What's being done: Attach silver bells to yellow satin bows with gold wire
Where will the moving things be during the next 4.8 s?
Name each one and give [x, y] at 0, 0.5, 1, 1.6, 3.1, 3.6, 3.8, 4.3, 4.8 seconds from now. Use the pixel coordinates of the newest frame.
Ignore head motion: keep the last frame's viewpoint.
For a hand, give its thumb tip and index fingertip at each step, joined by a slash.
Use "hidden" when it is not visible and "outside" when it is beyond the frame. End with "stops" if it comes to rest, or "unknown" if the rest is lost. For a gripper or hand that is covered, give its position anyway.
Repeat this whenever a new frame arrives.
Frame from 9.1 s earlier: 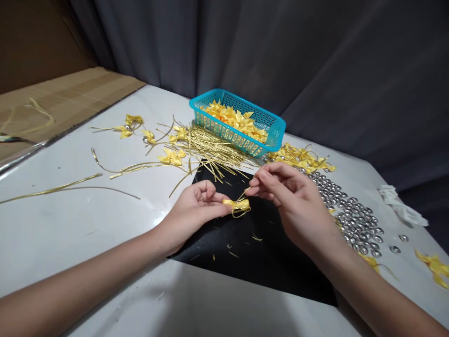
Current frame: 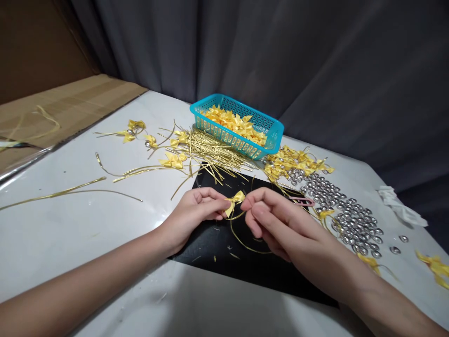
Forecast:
yellow satin bow with silver bell: [234, 201] [232, 206] [235, 200] [235, 200] [221, 185] [222, 186] [223, 187] [229, 192] [223, 186]
long thin gold wire: [246, 243] [266, 230] [236, 242] [235, 242] [230, 200] [232, 201] [238, 198] [229, 205] [227, 203]
left hand: [235, 203]/[229, 207] [229, 209]/[223, 210] [234, 203]/[231, 204] [237, 203]/[233, 202] [221, 183]/[221, 188] [222, 184]/[221, 190] [223, 185]/[221, 190] [230, 191]/[229, 195] [224, 185]/[222, 191]
right hand: [245, 204]/[244, 216] [275, 205]/[266, 207] [230, 204]/[234, 217] [229, 206]/[235, 219] [237, 204]/[240, 198] [239, 207]/[239, 207] [246, 200]/[248, 201] [230, 206]/[229, 206] [233, 212]/[235, 212]

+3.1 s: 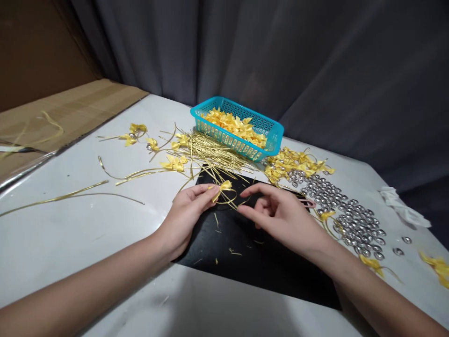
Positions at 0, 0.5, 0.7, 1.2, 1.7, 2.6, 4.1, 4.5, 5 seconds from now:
yellow satin bow with silver bell: [222, 188] [224, 189] [225, 190] [231, 195] [225, 189] [222, 186] [225, 191] [231, 199] [245, 237]
long thin gold wire: [232, 203] [234, 203] [239, 200] [231, 208] [229, 206] [230, 217] [251, 196] [232, 222] [244, 249]
left hand: [223, 186]/[222, 191] [224, 187]/[223, 193] [225, 188]/[223, 193] [231, 194]/[231, 198] [225, 188]/[224, 193] [224, 184]/[222, 190] [226, 188]/[224, 193] [231, 197]/[229, 203] [243, 231]/[239, 243]
right hand: [238, 207]/[242, 201] [240, 209]/[241, 209] [248, 203]/[249, 204] [232, 209]/[231, 209] [235, 215]/[237, 214] [242, 217]/[245, 225] [275, 189]/[280, 204] [254, 245]/[240, 252] [237, 212]/[233, 216]

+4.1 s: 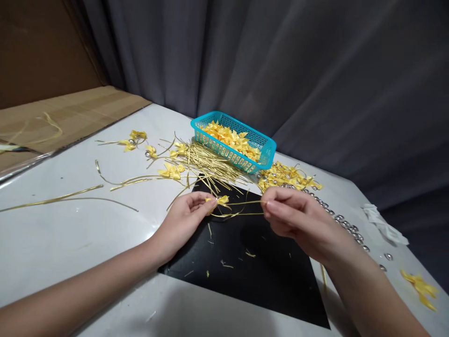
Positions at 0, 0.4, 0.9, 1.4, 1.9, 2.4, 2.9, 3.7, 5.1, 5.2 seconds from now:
yellow satin bow with silver bell: [220, 201] [224, 210] [236, 248] [234, 229] [230, 212] [230, 210] [224, 208] [234, 242] [219, 208] [218, 204]
long thin gold wire: [243, 208] [224, 233] [234, 260] [239, 229] [230, 236] [229, 226] [225, 228] [238, 227] [213, 228] [214, 223]
left hand: [221, 199]/[218, 203] [225, 208]/[223, 213] [235, 242]/[230, 255] [233, 226]/[231, 231] [228, 209]/[228, 209] [226, 206]/[229, 205] [224, 203]/[224, 204] [235, 233]/[220, 222] [220, 203]/[198, 204] [220, 203]/[197, 203]
right hand: [265, 202]/[269, 217] [244, 256]/[230, 263] [229, 222]/[226, 226] [245, 197]/[245, 204] [238, 241]/[233, 249] [241, 244]/[241, 255] [237, 245]/[236, 255] [240, 207]/[240, 211] [217, 237]/[216, 244] [213, 231]/[215, 239]

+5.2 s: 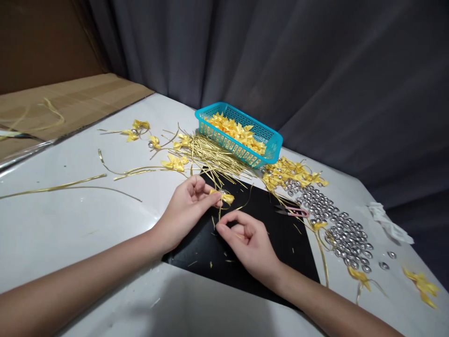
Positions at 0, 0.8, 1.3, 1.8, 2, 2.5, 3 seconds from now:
yellow satin bow with silver bell: [224, 197] [231, 203] [231, 201] [230, 202] [231, 203] [231, 211] [233, 216]
long thin gold wire: [220, 215] [220, 224] [222, 223] [226, 217] [228, 215] [234, 216] [253, 213]
left hand: [226, 195]/[202, 195] [231, 200]/[212, 199] [231, 201]/[212, 198] [229, 201]/[208, 199] [230, 203]/[208, 200] [232, 212]/[209, 206] [232, 214]/[210, 208]
right hand: [219, 223]/[220, 231] [225, 212]/[225, 230] [226, 210]/[223, 225] [228, 209]/[230, 217] [236, 205]/[239, 198] [234, 198]/[236, 206] [272, 188]/[272, 192]

